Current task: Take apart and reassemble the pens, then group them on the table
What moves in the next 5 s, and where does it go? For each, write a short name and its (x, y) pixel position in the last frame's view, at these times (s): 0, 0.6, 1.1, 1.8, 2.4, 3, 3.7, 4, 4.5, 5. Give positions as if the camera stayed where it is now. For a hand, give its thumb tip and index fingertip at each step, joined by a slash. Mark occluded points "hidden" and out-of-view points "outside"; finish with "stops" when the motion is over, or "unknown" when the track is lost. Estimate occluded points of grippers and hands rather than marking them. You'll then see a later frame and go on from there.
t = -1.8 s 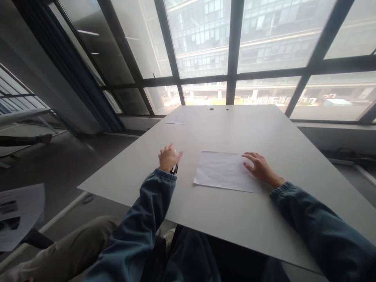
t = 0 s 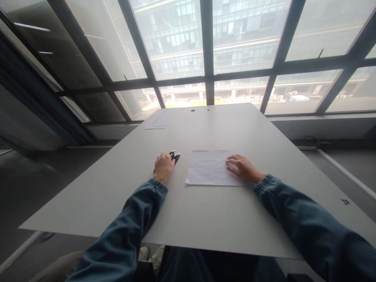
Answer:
white pen with black grip: hidden (208, 153) (218, 156) stops
left hand: (174, 160)/(171, 160) (206, 150)/(206, 151) (208, 156)/(207, 154) stops
right hand: (228, 167)/(226, 163) (218, 161)/(213, 165) (229, 157)/(227, 157) (233, 156)/(234, 155) stops

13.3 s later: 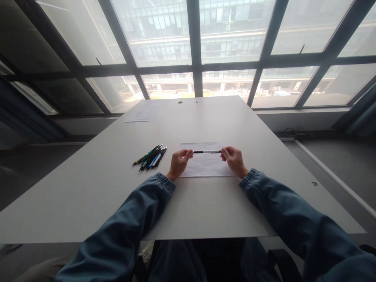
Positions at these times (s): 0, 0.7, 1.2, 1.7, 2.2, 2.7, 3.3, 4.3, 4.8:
left hand: (193, 151)/(193, 155) (193, 150)/(193, 156) (193, 150)/(193, 156) (192, 150)/(193, 157) (192, 150)/(193, 157) (192, 150)/(193, 158) (192, 150)/(192, 158) (195, 154)/(194, 157) (193, 153)/(188, 164)

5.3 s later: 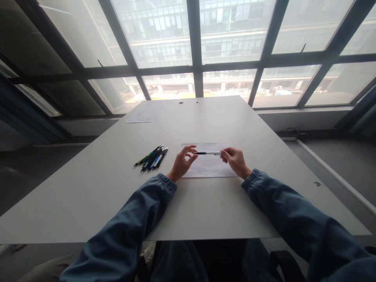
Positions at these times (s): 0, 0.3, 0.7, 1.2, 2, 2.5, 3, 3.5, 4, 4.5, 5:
white pen with black grip: (209, 154) (209, 153) (209, 154) (209, 153) (210, 153) (210, 153) (209, 154) (211, 152) (211, 152) (222, 147) (216, 152)
thin pen ink refill: hidden hidden hidden hidden hidden hidden hidden hidden hidden (196, 148) (206, 156)
left hand: (197, 154)/(196, 147) (197, 154)/(197, 154) (196, 153)/(197, 154) (196, 153)/(196, 154) (199, 156)/(198, 151) (197, 153)/(197, 155) (196, 152)/(195, 161) (197, 153)/(198, 150) (196, 153)/(197, 152) (190, 149)/(191, 150) (200, 156)/(200, 157)
right hand: (221, 150)/(221, 154) (221, 151)/(220, 154) (221, 151)/(220, 154) (221, 151)/(221, 154) (221, 150)/(221, 153) (221, 150)/(221, 154) (221, 151)/(220, 154) (222, 150)/(222, 153) (222, 150)/(222, 153) (232, 144)/(231, 148) (225, 150)/(225, 151)

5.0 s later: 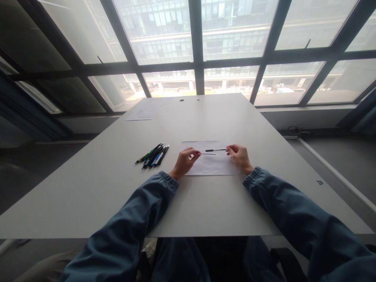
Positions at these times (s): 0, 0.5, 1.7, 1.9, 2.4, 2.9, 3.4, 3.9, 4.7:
thin pen ink refill: (207, 154) (208, 161) (213, 159) stops
left hand: (201, 154)/(201, 155) (201, 161)/(202, 161) (201, 158)/(202, 156) (196, 154)/(201, 152) (195, 156)/(198, 155) (190, 152)/(194, 151) (185, 154)/(188, 151) (189, 155)/(193, 150) (200, 159)/(201, 159)
right hand: (226, 147)/(226, 149) (227, 153)/(223, 153) (220, 158)/(218, 158) (220, 155)/(219, 157) (221, 152)/(223, 159) (229, 147)/(225, 146) (236, 149)/(232, 148) (233, 149)/(230, 149) (221, 158)/(220, 159)

